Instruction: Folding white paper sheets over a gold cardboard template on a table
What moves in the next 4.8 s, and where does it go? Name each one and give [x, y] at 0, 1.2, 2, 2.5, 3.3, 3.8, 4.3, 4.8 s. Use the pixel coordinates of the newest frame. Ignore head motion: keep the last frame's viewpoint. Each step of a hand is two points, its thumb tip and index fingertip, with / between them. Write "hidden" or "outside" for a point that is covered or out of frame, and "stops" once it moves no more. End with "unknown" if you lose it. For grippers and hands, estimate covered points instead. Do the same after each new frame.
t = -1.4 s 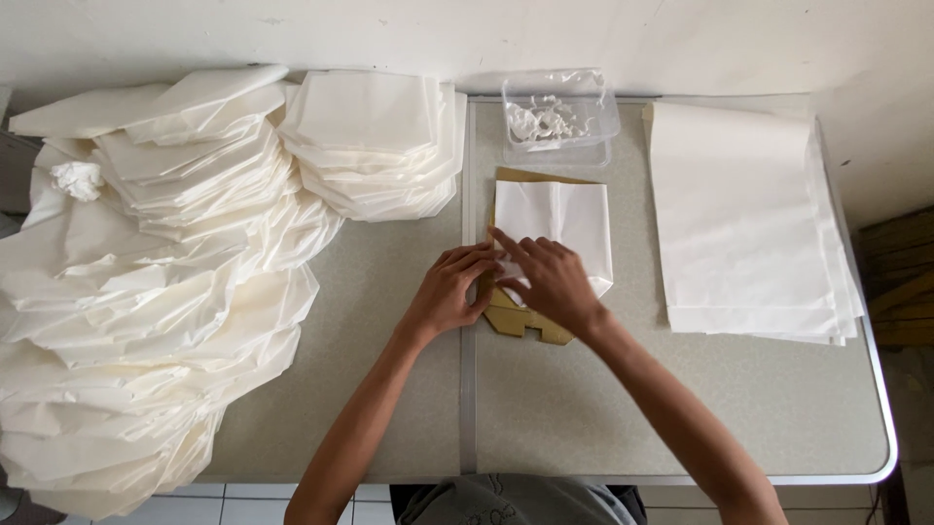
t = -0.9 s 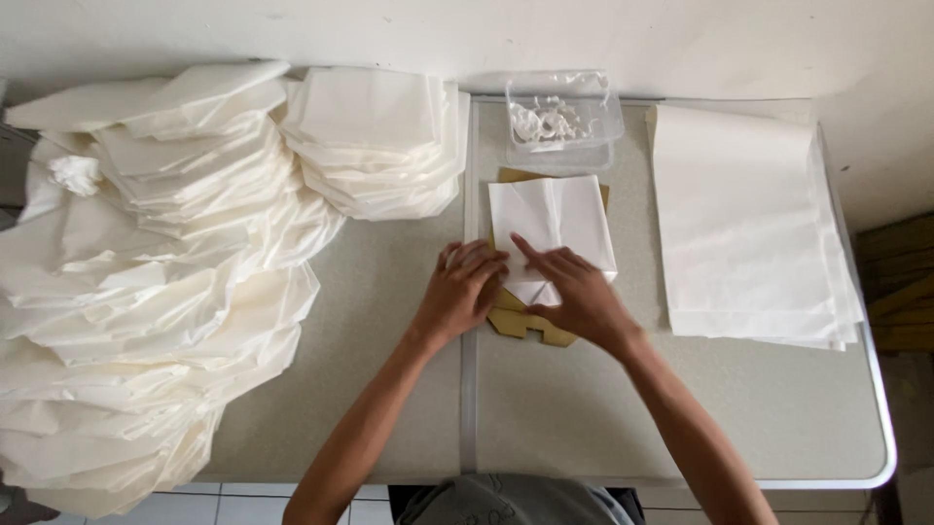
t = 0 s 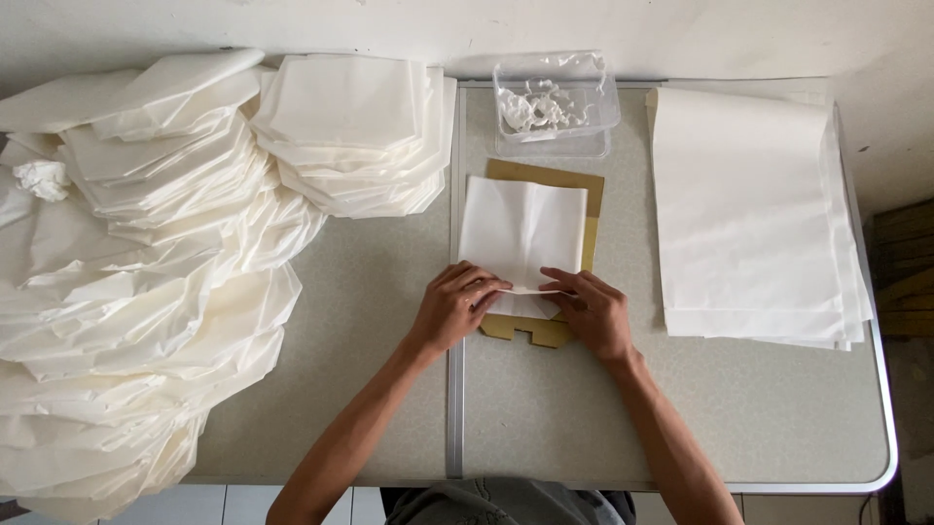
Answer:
folded white paper sheet: [522, 246] [563, 290] [531, 316] [530, 327] [553, 327] [545, 344] [549, 348] [534, 343]
gold cardboard template: [537, 254] [537, 254] [537, 254] [537, 254] [532, 262] [526, 274] stops
left hand: [499, 292]/[504, 289] [512, 309]/[500, 284] [491, 276]/[491, 243] [498, 289]/[497, 258] [499, 297]/[497, 258] [512, 287]/[513, 273] [527, 290]/[524, 270] [524, 291]/[518, 269]
right hand: [546, 294]/[540, 274] [510, 336]/[504, 281] [558, 287]/[558, 255] [547, 291]/[550, 253] [578, 283]/[603, 234] [555, 288]/[561, 247] [550, 270]/[551, 240] [554, 267]/[549, 237]

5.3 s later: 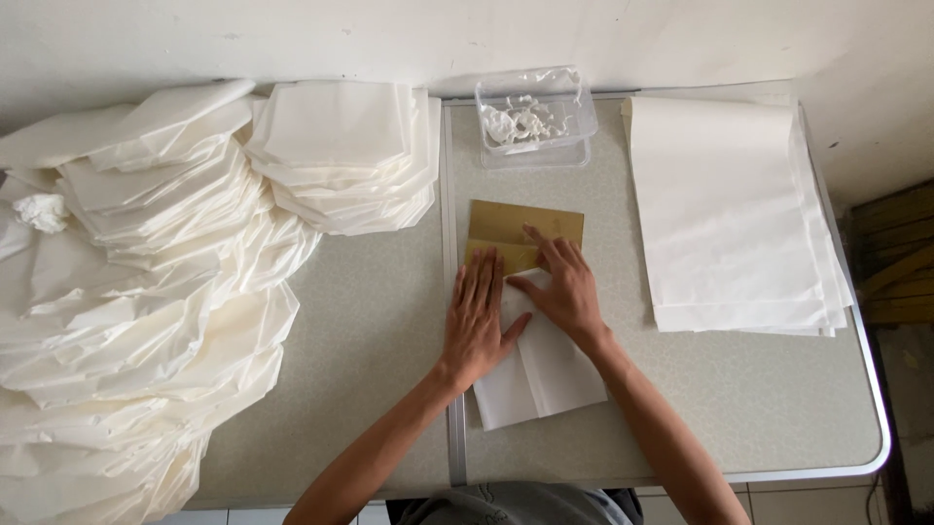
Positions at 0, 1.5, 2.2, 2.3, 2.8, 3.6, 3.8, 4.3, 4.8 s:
left hand: [532, 316]/[500, 262] [520, 302]/[507, 266] [510, 299]/[515, 257] [510, 300]/[517, 259] [509, 298]/[522, 265] [531, 270]/[525, 268] [532, 265]/[523, 273] [519, 295]/[507, 261] [531, 327]/[496, 261]
right hand: [508, 281]/[526, 227] [515, 274]/[522, 224] [549, 279]/[537, 251] [547, 278]/[537, 247] [534, 279]/[537, 239] [538, 284]/[546, 240] [539, 281]/[543, 242] [547, 268]/[547, 236] [521, 283]/[514, 250]

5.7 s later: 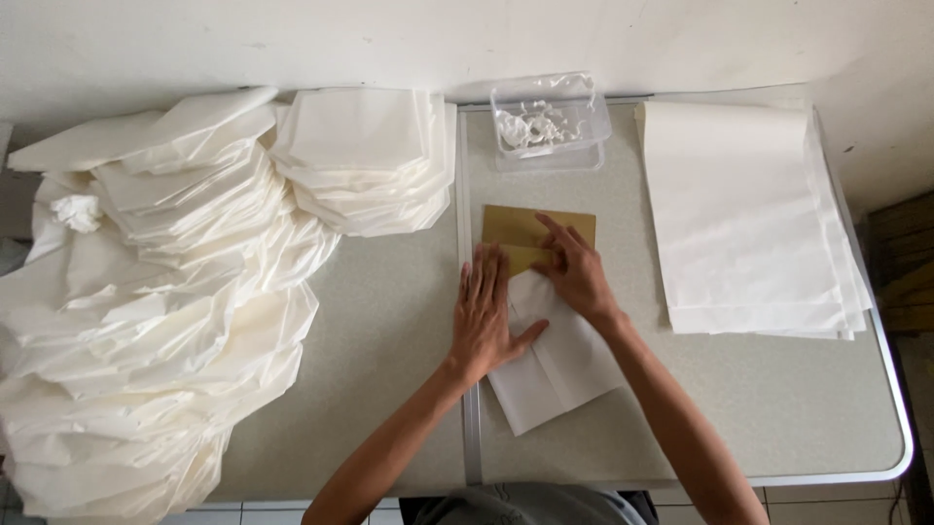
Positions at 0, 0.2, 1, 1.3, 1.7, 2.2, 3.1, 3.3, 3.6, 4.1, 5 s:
folded white paper sheet: [552, 350] [551, 351] [546, 347] [548, 347] [546, 349] [547, 348] [541, 342] [536, 337] stops
left hand: [549, 325]/[508, 255] [547, 325]/[536, 266] [550, 330]/[497, 248] [551, 331]/[507, 251] [552, 330]/[507, 254] [548, 327]/[535, 267] [543, 325]/[535, 264] [538, 316]/[521, 273] [538, 318]/[517, 259] [536, 312]/[514, 255] [510, 285]/[499, 262]
right hand: [533, 268]/[539, 214] [544, 273]/[545, 226] [512, 293]/[521, 225] [516, 289]/[522, 216] [510, 284]/[523, 220] [535, 263]/[535, 220] [541, 277]/[538, 232] [551, 278]/[536, 236] [519, 280]/[532, 228] [551, 264]/[542, 236] [551, 269]/[543, 243]

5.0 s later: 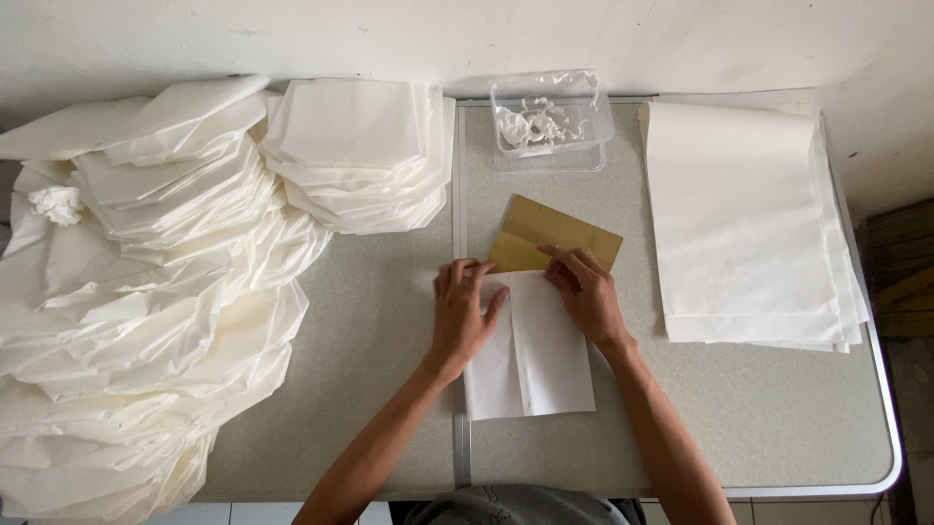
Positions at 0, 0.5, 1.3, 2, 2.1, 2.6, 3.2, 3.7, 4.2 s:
folded white paper sheet: [527, 344] [557, 339] [551, 347] [549, 350] [546, 351] [543, 360] stops
left hand: [504, 289]/[494, 264] [506, 292]/[502, 275] [510, 311]/[501, 270] [507, 311]/[501, 252] [507, 311]/[503, 255] [507, 310]/[503, 289] [507, 311]/[508, 282] stops
right hand: [547, 274]/[539, 247] [570, 268]/[562, 238] [500, 296]/[506, 230] [517, 277]/[528, 216] [523, 281]/[529, 221] [532, 302]/[525, 245] [527, 306]/[524, 253] [494, 302]/[507, 232] [539, 297]/[534, 252]

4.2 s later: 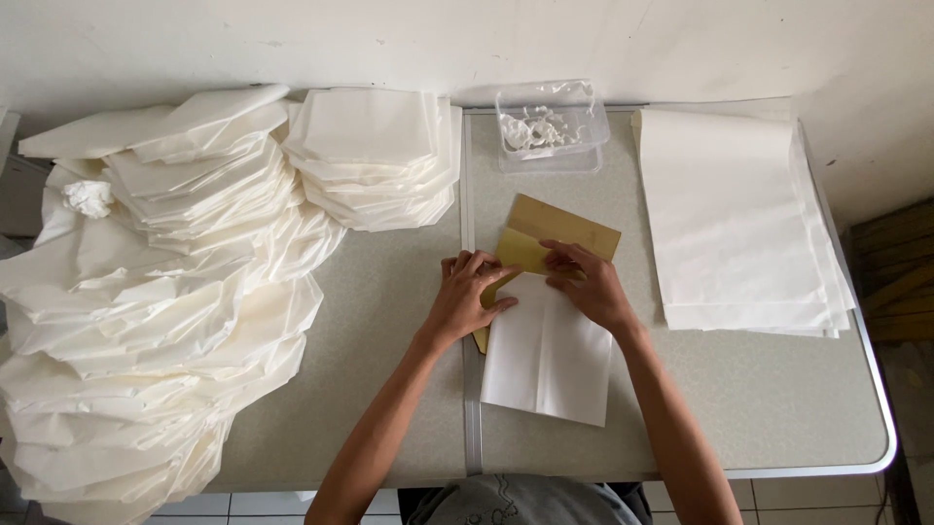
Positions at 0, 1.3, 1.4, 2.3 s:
right hand: [546, 285]/[541, 242] [506, 286]/[516, 234] [514, 274]/[521, 235] [532, 268]/[526, 232]

